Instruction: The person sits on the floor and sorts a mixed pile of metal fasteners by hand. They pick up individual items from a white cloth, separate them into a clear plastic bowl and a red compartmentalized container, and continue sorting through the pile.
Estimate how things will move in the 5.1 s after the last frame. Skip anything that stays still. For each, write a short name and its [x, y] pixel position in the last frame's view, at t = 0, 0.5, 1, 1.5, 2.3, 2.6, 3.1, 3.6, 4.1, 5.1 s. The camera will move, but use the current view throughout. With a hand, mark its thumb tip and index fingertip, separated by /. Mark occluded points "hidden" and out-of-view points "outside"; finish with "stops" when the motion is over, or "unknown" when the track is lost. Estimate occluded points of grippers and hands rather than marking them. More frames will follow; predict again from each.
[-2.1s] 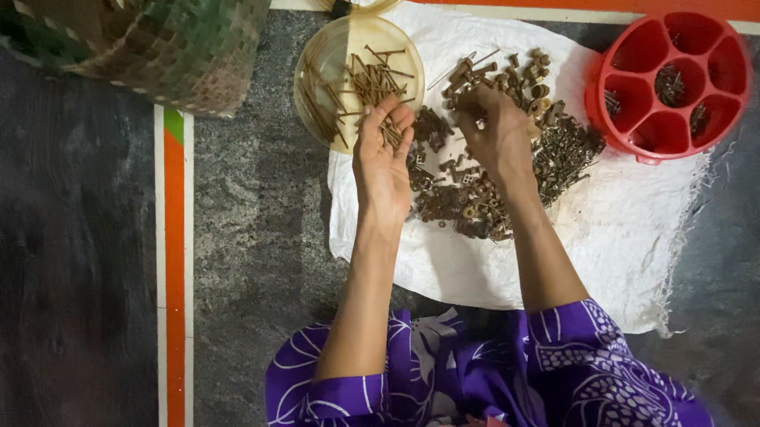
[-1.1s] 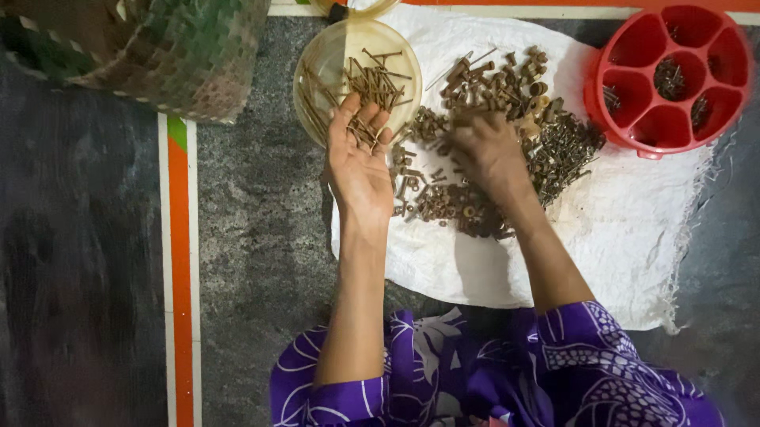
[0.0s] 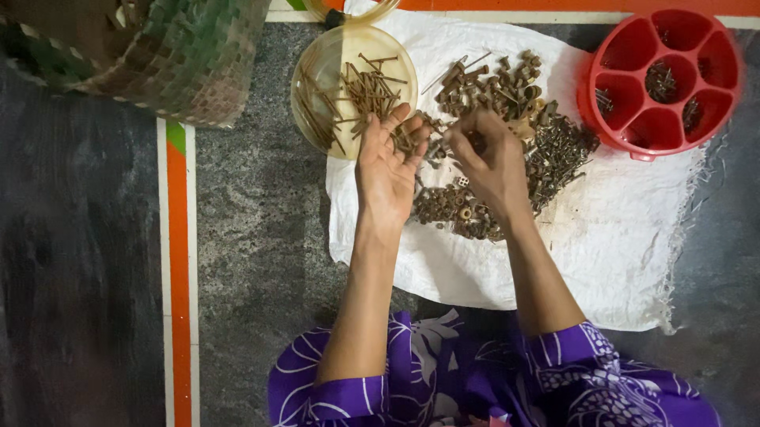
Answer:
handful of short rusty nails: [403, 138] [387, 145] [396, 139] [394, 141] [394, 136] [393, 138] [407, 141] stops
left hand: [371, 119]/[403, 113] [361, 119]/[386, 113] [370, 116]/[397, 111] [365, 118]/[391, 112] [368, 118]/[392, 109] [367, 117]/[393, 109] [386, 116]/[414, 110] [384, 116]/[403, 130] [380, 119]/[396, 113] [385, 119]/[406, 112]
right hand: [449, 143]/[454, 146] [435, 163]/[438, 160] [465, 161]/[457, 156] [442, 177]/[437, 155] [473, 200]/[466, 191] [459, 196]/[449, 181] [458, 140]/[454, 133] [474, 200]/[469, 185] [471, 232]/[467, 211] [475, 174]/[475, 163]

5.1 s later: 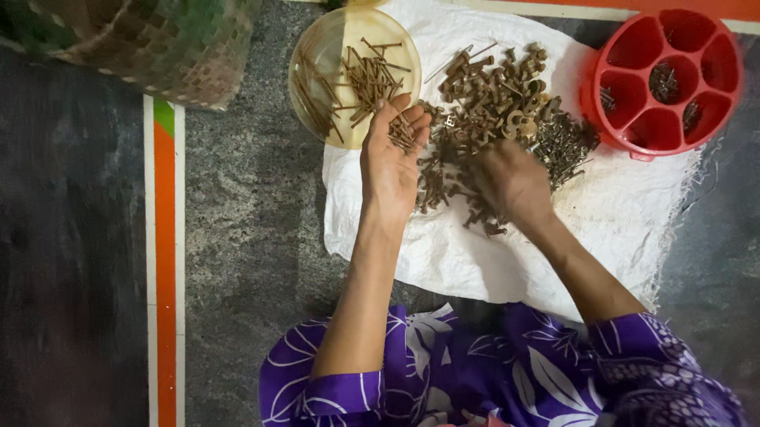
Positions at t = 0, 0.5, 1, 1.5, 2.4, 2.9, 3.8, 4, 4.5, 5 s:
handful of short rusty nails: [403, 133] [406, 136] [400, 129] [399, 126] [396, 126] [398, 130] [406, 129] [420, 138] [412, 135] [395, 134]
left hand: [384, 106]/[405, 100] [381, 109]/[408, 107] [373, 106]/[401, 102] [372, 105]/[398, 98] [367, 103]/[395, 94] [371, 108]/[398, 100] [384, 108]/[407, 100] [395, 110]/[422, 105] [389, 112]/[415, 112] [371, 114]/[389, 109]
right hand: [472, 166]/[471, 155] [461, 181]/[458, 175] [462, 170]/[461, 153] [449, 189]/[444, 184] [409, 209]/[408, 195] [460, 168]/[453, 162] [480, 159]/[482, 146] [475, 133]/[471, 115] [518, 177]/[509, 170] [500, 170]/[491, 153]

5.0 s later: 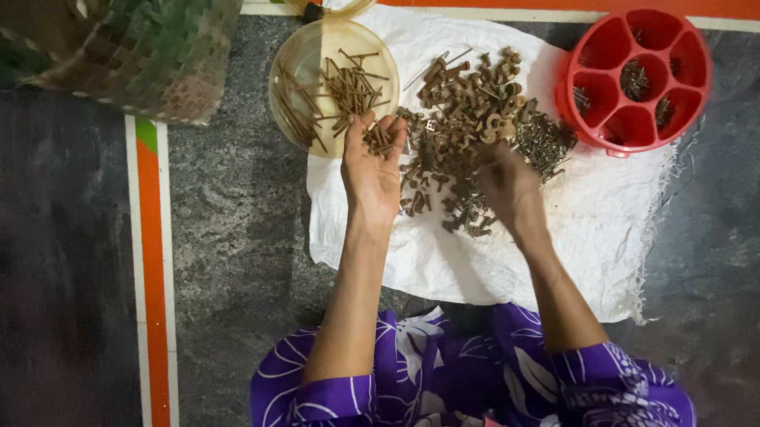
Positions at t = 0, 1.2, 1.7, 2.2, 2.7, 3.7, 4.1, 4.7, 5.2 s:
handful of short rusty nails: [378, 139] [349, 128] [354, 125] [365, 118] [361, 121] [357, 115] [358, 115] [355, 114] [359, 109]
left hand: [353, 119]/[371, 114] [318, 116]/[341, 100] [323, 112]/[345, 96] [334, 101]/[355, 93] [329, 103]/[352, 94] [327, 102]/[349, 89] [328, 102]/[350, 89] [327, 103]/[349, 88] [328, 100]/[352, 80]
right hand: [482, 171]/[474, 155] [408, 181]/[405, 161] [456, 116]/[476, 88] [423, 177]/[420, 142] [414, 154]/[436, 114] [414, 131]/[421, 83] [436, 171]/[427, 134] [432, 185]/[429, 162] [491, 106]/[495, 88]

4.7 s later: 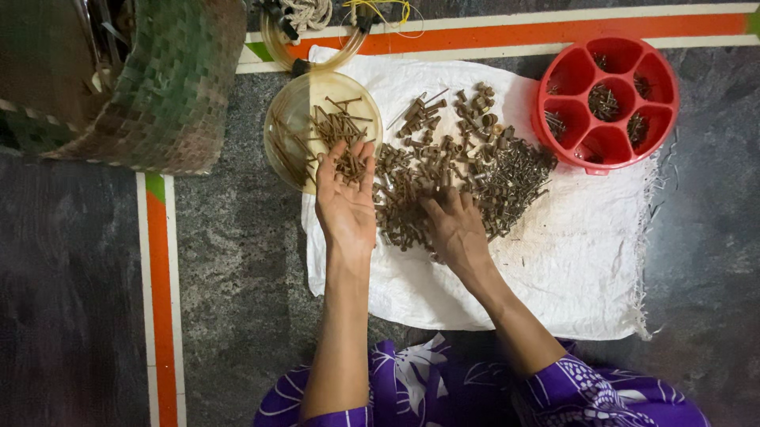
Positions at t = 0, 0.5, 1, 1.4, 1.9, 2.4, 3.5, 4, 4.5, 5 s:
handful of short rusty nails: [349, 166] [351, 162] [337, 164] [313, 175] [328, 172] [342, 166] hidden hidden hidden hidden
left hand: [322, 159]/[343, 144] [322, 157]/[344, 137] [307, 158]/[327, 138] [275, 170]/[299, 151] [290, 167]/[319, 149] [299, 159]/[333, 143] [281, 168]/[311, 153] [285, 175]/[315, 150] [291, 176]/[320, 146] [270, 174]/[302, 139]
right hand: [429, 222]/[424, 201] [477, 147]/[480, 130] [452, 174]/[432, 143] [441, 225]/[433, 206] [447, 239]/[441, 224] [433, 222]/[426, 214] [470, 159]/[463, 157] [538, 205]/[535, 196] [514, 201]/[515, 186] [429, 233]/[429, 207]

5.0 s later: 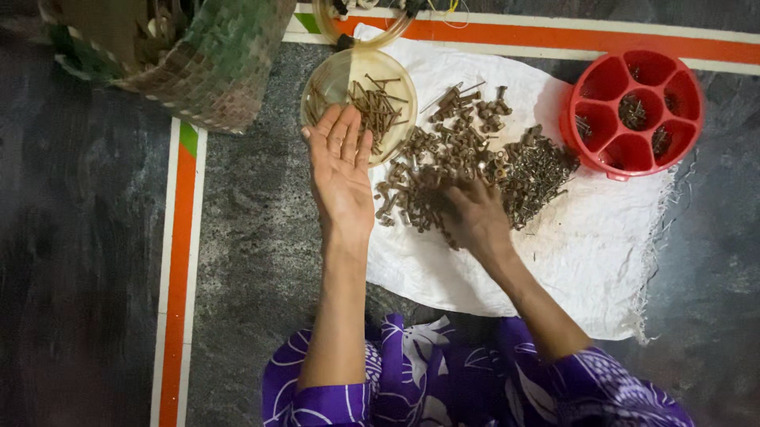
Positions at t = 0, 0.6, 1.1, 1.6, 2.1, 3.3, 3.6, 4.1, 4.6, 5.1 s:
bunch of long rusty nails: [375, 109] [375, 109] [375, 109] [375, 109] [375, 109] [375, 109] [375, 109] [375, 109] [374, 124] [366, 140]
handful of metal bolts: hidden hidden hidden hidden hidden hidden hidden [328, 156] [293, 151] [290, 151]
left hand: [304, 130]/[335, 104] [297, 131]/[328, 101] [304, 131]/[335, 101] [307, 130]/[337, 101] [289, 135]/[314, 105] [413, 149]/[427, 147] [406, 143]/[411, 141] [293, 147]/[303, 130] [258, 153]/[273, 130] [251, 159]/[266, 132]
right hand: [441, 216]/[443, 191] [448, 176]/[455, 159] [503, 166]/[499, 165] [529, 174]/[528, 165] [468, 196]/[458, 189] [454, 170]/[442, 156] [466, 160]/[464, 145] [428, 128]/[407, 121] [394, 91]/[376, 84] [398, 126]/[388, 95]

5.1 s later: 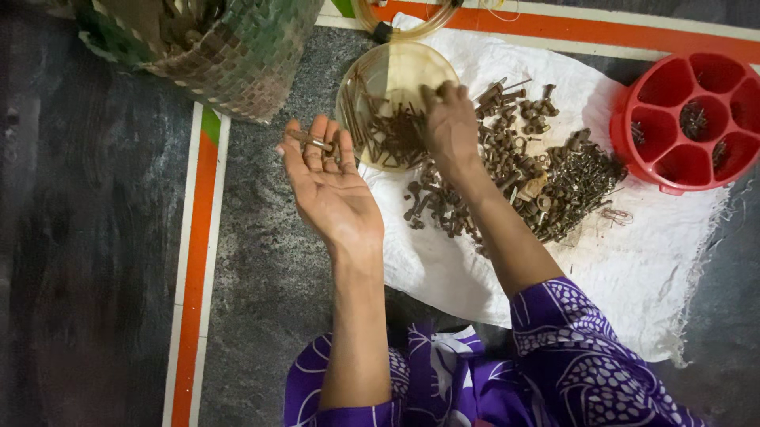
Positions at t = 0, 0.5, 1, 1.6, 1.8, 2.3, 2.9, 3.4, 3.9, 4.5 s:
bunch of long rusty nails: [397, 134] [378, 147] [381, 151] [395, 145] stops
handful of metal bolts: [321, 145] [320, 146] [348, 137] [413, 149] [434, 152] [448, 165] [439, 170] [421, 153] [451, 173] [448, 171]
left hand: [280, 152]/[293, 121] [280, 155]/[292, 121] [314, 140]/[327, 118] [406, 125]/[421, 122] [418, 125]/[439, 117] [437, 139]/[457, 134] [433, 151]/[433, 142] [411, 134]/[416, 125] [449, 146]/[451, 142] [443, 142]/[450, 145]
right hand: [427, 119]/[419, 84] [409, 144]/[382, 112] [392, 150]/[372, 118] [540, 93]/[532, 86] [521, 101]/[522, 87] [532, 151]/[520, 149] [498, 97]/[500, 74] [490, 116]/[496, 91] [502, 167]/[504, 159] [527, 178]/[521, 170]

